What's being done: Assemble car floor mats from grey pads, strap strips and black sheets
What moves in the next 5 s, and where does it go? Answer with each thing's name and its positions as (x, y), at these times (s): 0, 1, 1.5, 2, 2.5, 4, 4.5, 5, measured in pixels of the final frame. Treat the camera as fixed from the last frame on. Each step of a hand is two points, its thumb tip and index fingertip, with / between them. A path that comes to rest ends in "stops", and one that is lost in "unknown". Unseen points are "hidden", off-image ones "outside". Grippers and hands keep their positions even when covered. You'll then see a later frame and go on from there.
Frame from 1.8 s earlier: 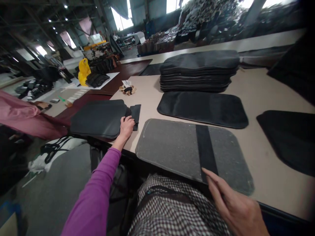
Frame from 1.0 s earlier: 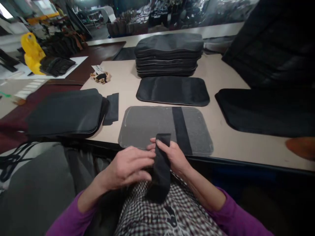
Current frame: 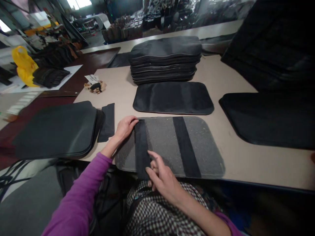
black strap strip: (142, 148) (138, 149) (137, 149) (139, 147) (141, 146) (141, 145) (150, 146) (150, 146)
left hand: (138, 121)/(138, 122) (141, 121)/(142, 120) (141, 124)/(142, 121) (142, 124)/(142, 121) (139, 123)/(140, 121) (147, 114)/(148, 113) (155, 139)/(160, 137) (158, 134)/(156, 130)
right hand: (148, 167)/(147, 153) (143, 164)/(144, 160) (141, 167)/(140, 162) (141, 172)/(140, 172) (160, 162)/(158, 162) (162, 159)/(159, 160) (166, 159)/(163, 158) outside

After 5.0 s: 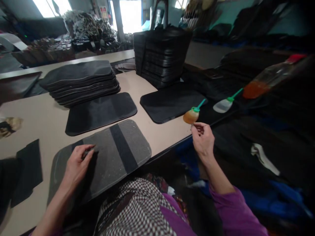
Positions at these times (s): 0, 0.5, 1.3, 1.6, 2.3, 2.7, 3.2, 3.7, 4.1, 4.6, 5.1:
black sheet with printed lettering: (172, 103) (176, 101) (157, 122) (153, 127) (158, 113) (165, 95) (170, 101) (179, 68) outside (135, 87) (94, 120)
plain black sheet: hidden hidden hidden hidden hidden (159, 113) (160, 116) (167, 105) (170, 102) (162, 111) (162, 111)
left hand: (93, 151)/(94, 147) (108, 152)/(110, 149) (137, 128)/(138, 128) (138, 131)/(138, 132) (140, 105)/(137, 105) (145, 100)/(146, 104) (148, 103)/(147, 105) (148, 107)/(148, 112) (152, 104)/(150, 107) (91, 59)/(119, 70) unknown
right hand: (190, 128)/(190, 125) (160, 113)/(160, 111) (153, 140)/(150, 143) (167, 112)/(167, 108) (174, 90)/(176, 91) (175, 70)/(178, 66) (150, 111)/(147, 101) (205, 45)/(203, 41) outside (147, 21)/(141, 14) unknown

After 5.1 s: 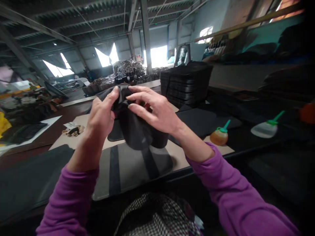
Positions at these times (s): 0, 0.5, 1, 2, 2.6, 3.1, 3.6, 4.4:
black sheet with printed lettering: (138, 126) (111, 121) (124, 168) (135, 164) (136, 163) (137, 162) (136, 159) (127, 154)
right hand: (136, 104)/(133, 99) (153, 148)/(147, 161) (153, 150)/(152, 146) (166, 146)/(169, 146) (160, 145)/(163, 141) (162, 150)/(163, 140) (161, 149)/(165, 141) (159, 158)/(162, 143)

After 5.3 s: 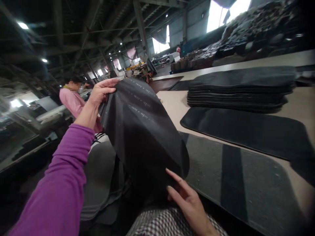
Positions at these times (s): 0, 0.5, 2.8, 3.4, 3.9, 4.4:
black sheet with printed lettering: (143, 134) (121, 127) outside hidden hidden hidden
left hand: (116, 91)/(118, 81) (84, 78)/(87, 65) outside/(256, 178) outside/(258, 179) unknown
right hand: (169, 186)/(168, 169) (149, 175)/(147, 160) unknown

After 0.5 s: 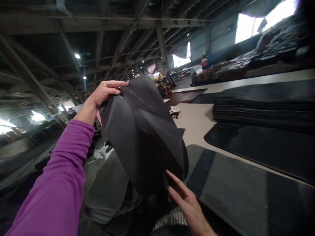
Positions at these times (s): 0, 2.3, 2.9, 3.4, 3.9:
left hand: (122, 94)/(125, 84) outside outside unknown

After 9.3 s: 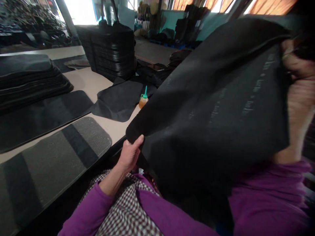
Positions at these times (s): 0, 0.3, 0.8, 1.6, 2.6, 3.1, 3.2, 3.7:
black sheet with printed lettering: (217, 115) (202, 117) (194, 110) (189, 110) (179, 117) (172, 114) (172, 111) (171, 108)
left hand: (144, 136)/(142, 130) (142, 142)/(142, 139) (141, 143)/(138, 138) (139, 142)/(133, 134) (140, 145)/(135, 138) (142, 147)/(136, 137) (142, 147)/(136, 136) (138, 145)/(134, 136)
right hand: (274, 61)/(293, 53) (252, 68)/(268, 54) (240, 62)/(249, 46) (239, 65)/(247, 44) (209, 68)/(227, 54) (212, 75)/(228, 61) (214, 76)/(229, 62) (213, 84)/(219, 69)

